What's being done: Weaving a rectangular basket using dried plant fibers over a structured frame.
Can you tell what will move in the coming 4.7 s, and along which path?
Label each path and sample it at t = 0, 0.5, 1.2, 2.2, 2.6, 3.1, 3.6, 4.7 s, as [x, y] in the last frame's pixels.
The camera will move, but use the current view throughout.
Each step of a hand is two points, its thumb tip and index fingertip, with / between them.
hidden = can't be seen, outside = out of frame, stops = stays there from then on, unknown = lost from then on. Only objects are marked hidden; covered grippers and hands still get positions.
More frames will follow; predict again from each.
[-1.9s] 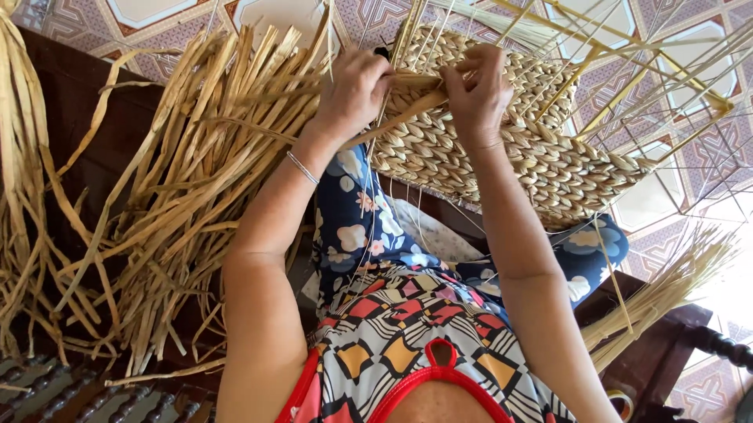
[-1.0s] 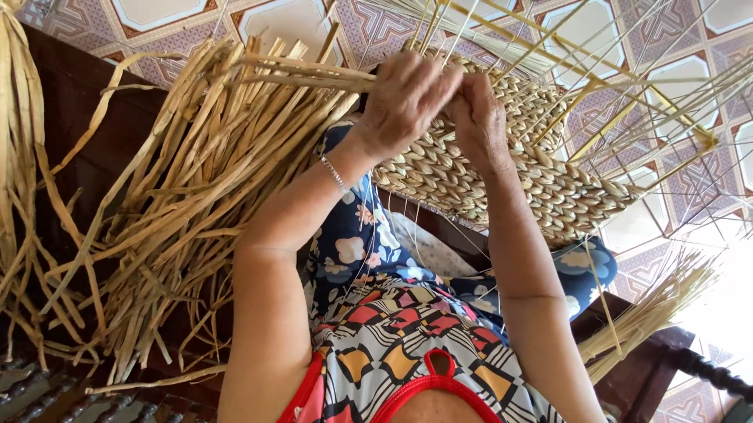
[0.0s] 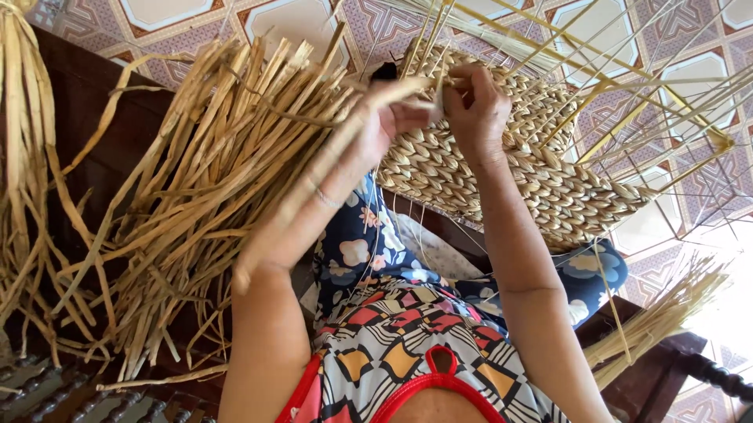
woven rectangular basket on a wire frame: [512, 147] [513, 147] [509, 145] [505, 140] [508, 146] [502, 142] [504, 141] [493, 142]
dried fiber strand: [347, 129] [405, 94] [285, 75] [441, 24] [460, 17] [482, 20] [358, 57] [472, 142]
dried fiber strand: [294, 114] [299, 109] hidden [409, 96] [376, 110] [380, 112] [380, 112] [409, 105]
left hand: [398, 82]/[419, 90] [402, 86]/[396, 75] [389, 74]/[394, 64] [393, 56]/[396, 52] [418, 68]/[431, 45] [385, 61]/[388, 48] [296, 26]/[327, 45] [413, 82]/[407, 78]
right hand: [453, 82]/[451, 76] [447, 78]/[443, 88] [417, 92]/[423, 89] [439, 69]/[453, 52] [411, 81]/[419, 90] [451, 79]/[493, 38] [465, 82]/[481, 55] [438, 101]/[448, 99]

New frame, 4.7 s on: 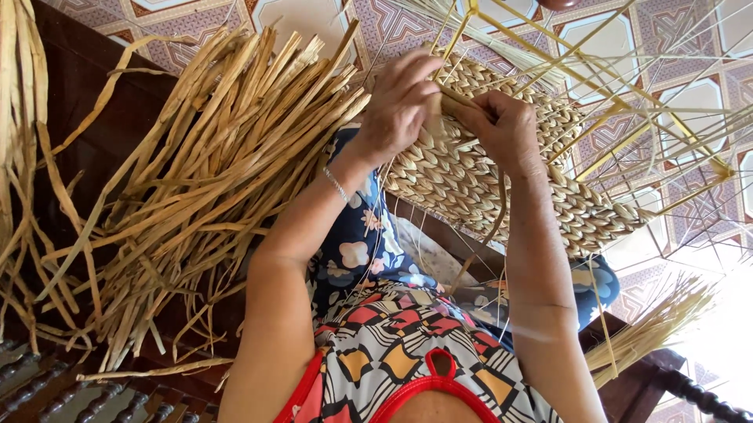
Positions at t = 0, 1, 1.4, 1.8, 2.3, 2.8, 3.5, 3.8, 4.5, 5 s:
dried fiber strand: [488, 153] [464, 176] [495, 163] [460, 77] [462, 200] [448, 199] [447, 200] [450, 202] [447, 195] [442, 185]
dried fiber strand: [433, 112] [436, 42] [464, 46] [411, 35] [498, 54] [481, 39] [584, 76] [535, 60] [491, 111] [478, 101]
left hand: [439, 88]/[434, 84] [425, 71]/[424, 61] [450, 112]/[451, 97] [439, 80]/[444, 95] [470, 83]/[460, 81] [459, 83]/[463, 65] [463, 101]/[471, 100] [470, 89]/[470, 84] [460, 105]/[484, 92] [454, 97]/[451, 89]
right hand: [459, 110]/[468, 108] [453, 105]/[450, 114] [468, 67]/[485, 44] [450, 134]/[453, 116] [458, 175]/[446, 171] [466, 120]/[481, 86] [458, 121]/[454, 114] [473, 135]/[473, 129] [501, 115]/[486, 99] [481, 97]/[499, 112]

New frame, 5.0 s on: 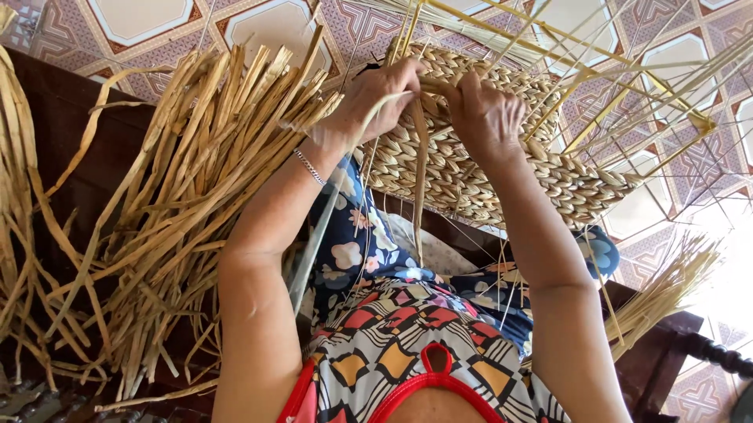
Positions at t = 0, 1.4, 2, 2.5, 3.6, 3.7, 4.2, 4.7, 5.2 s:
dried fiber strand: [420, 176] [585, 123] [559, 148] [466, 121] [491, 113] [491, 112] [476, 112] [478, 145] [490, 101]
dried fiber strand: [441, 88] [460, 169] [465, 158] [461, 164] [491, 176] [493, 168] [466, 144] [489, 126] [478, 140]
left hand: [418, 88]/[413, 80] [443, 123]/[433, 106] [440, 86]/[437, 87] [441, 66]/[441, 58] [469, 122]/[453, 109] [467, 105]/[463, 94] [458, 94]/[449, 87] [472, 92]/[475, 88] [468, 129]/[465, 117]
right hand: [445, 84]/[465, 96] [484, 97]/[517, 103] [472, 99]/[489, 100] [477, 115]/[480, 124] [497, 97]/[506, 107] [497, 100]/[509, 104] [469, 113]/[491, 130] [479, 158]/[502, 155] [528, 88]/[535, 96]

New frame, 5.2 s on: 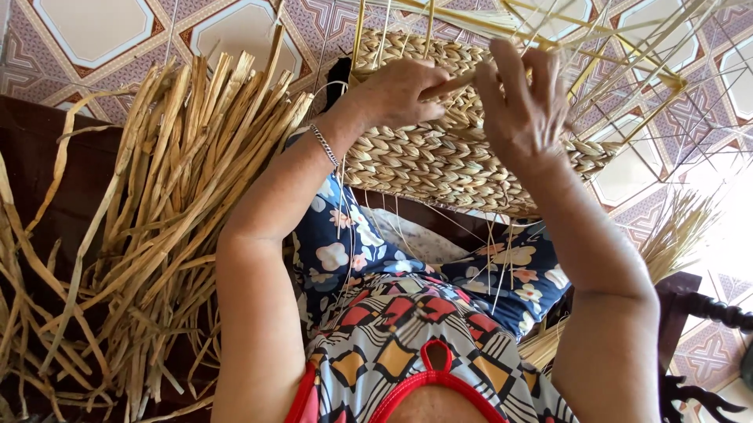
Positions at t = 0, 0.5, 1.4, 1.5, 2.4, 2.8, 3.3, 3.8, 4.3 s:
woven rectangular basket on a wire frame: [465, 112] [461, 112] [461, 110] [462, 113] [455, 111] [451, 110] [454, 113] [445, 113] [394, 112]
dried fiber strand: [453, 85] [479, 98] [462, 112] [450, 105] [439, 90] [447, 94] [455, 98] [472, 106] [434, 99]
dried fiber strand: [449, 126] [440, 141] [441, 139] [432, 123] [466, 157] [466, 154] [459, 154] [459, 145] [426, 139]
left hand: [438, 116]/[433, 104] [438, 91]/[441, 80] [437, 64]/[435, 12] [435, 59]/[438, 13] [441, 105]/[427, 103] [441, 96]/[435, 82] [432, 92]/[423, 98] [431, 65]/[434, 38] [258, 61]/[256, 48]
right hand: [485, 67]/[494, 74] [523, 103]/[535, 108] [465, 121]/[481, 117] [435, 137]/[458, 112] [446, 76]/[459, 82] [451, 99]/[453, 92] [449, 88]/[467, 99] [483, 111]/[498, 125] [483, 103]/[486, 110]

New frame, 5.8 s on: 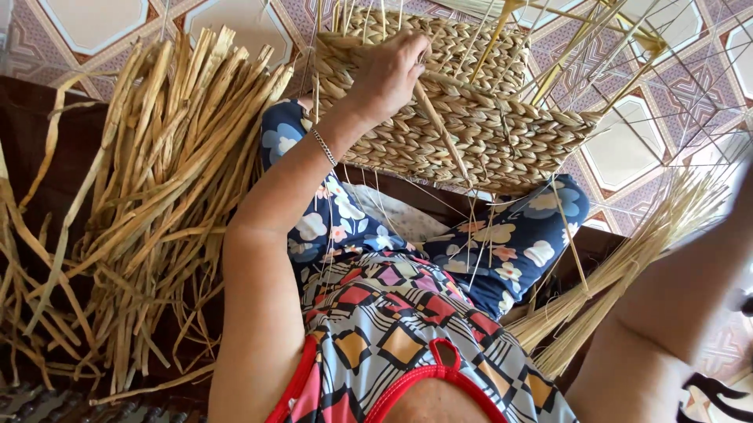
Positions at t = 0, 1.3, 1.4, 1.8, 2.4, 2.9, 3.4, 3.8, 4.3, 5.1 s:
dried fiber strand: [442, 132] [440, 108] [440, 104] [443, 75] [468, 77] [460, 83] [448, 85] [464, 98] [466, 112] [468, 132]
long dried fiber strand: hidden [575, 169] [575, 178] [498, 182] [504, 193] [490, 190] [476, 172] [499, 203] [462, 87] [528, 113]
left hand: [423, 65]/[424, 49] [428, 58]/[438, 49] [427, 62]/[433, 63] [427, 113]/[431, 92] [435, 81]/[448, 57] [433, 77]/[447, 51] [436, 77]/[442, 73] [447, 47]/[457, 28] [433, 103]/[457, 86] [456, 85]/[452, 82]

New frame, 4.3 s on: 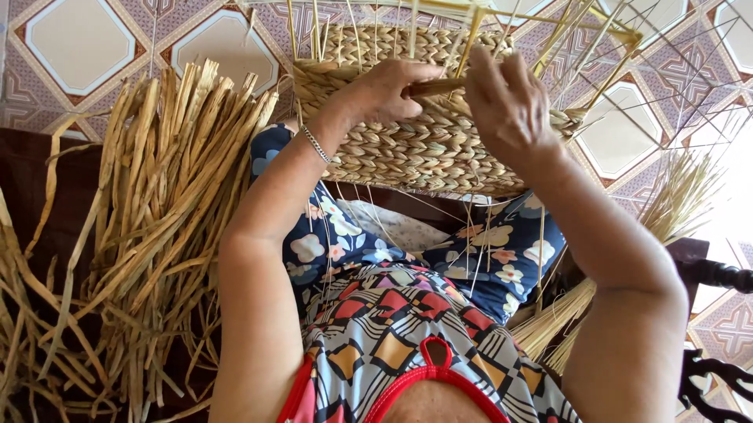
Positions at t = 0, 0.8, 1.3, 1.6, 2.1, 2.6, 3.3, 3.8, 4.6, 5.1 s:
woven rectangular basket on a wire frame: [429, 98] [428, 97] [426, 96] [426, 96] [428, 94] [423, 100] [424, 97] [409, 112] [401, 113] [421, 110]
dried fiber strand: [448, 110] [454, 130] [455, 132] hidden hidden hidden hidden hidden hidden hidden
long dried fiber strand: [441, 86] [511, 104] [502, 130] [459, 104] [466, 83] [466, 49] [462, 110] [460, 100] [482, 108] hidden
dried fiber strand: hidden hidden hidden hidden hidden hidden hidden hidden [214, 114] [443, 123]
left hand: [415, 105]/[437, 85] [436, 85]/[431, 82] [431, 70]/[426, 79] [434, 56]/[439, 45] [443, 101]/[444, 89] [432, 67]/[429, 64] [433, 86]/[433, 90] [378, 90]/[385, 88] [209, 128]/[211, 130] [418, 137]/[418, 126]
right hand: [479, 81]/[479, 77] [487, 97]/[500, 102] [458, 92]/[475, 91] [454, 115]/[475, 107] [475, 70]/[482, 75] [451, 80]/[450, 75] [470, 107]/[477, 110] [479, 104]/[484, 103] [496, 115]/[500, 123] [515, 97]/[497, 93]

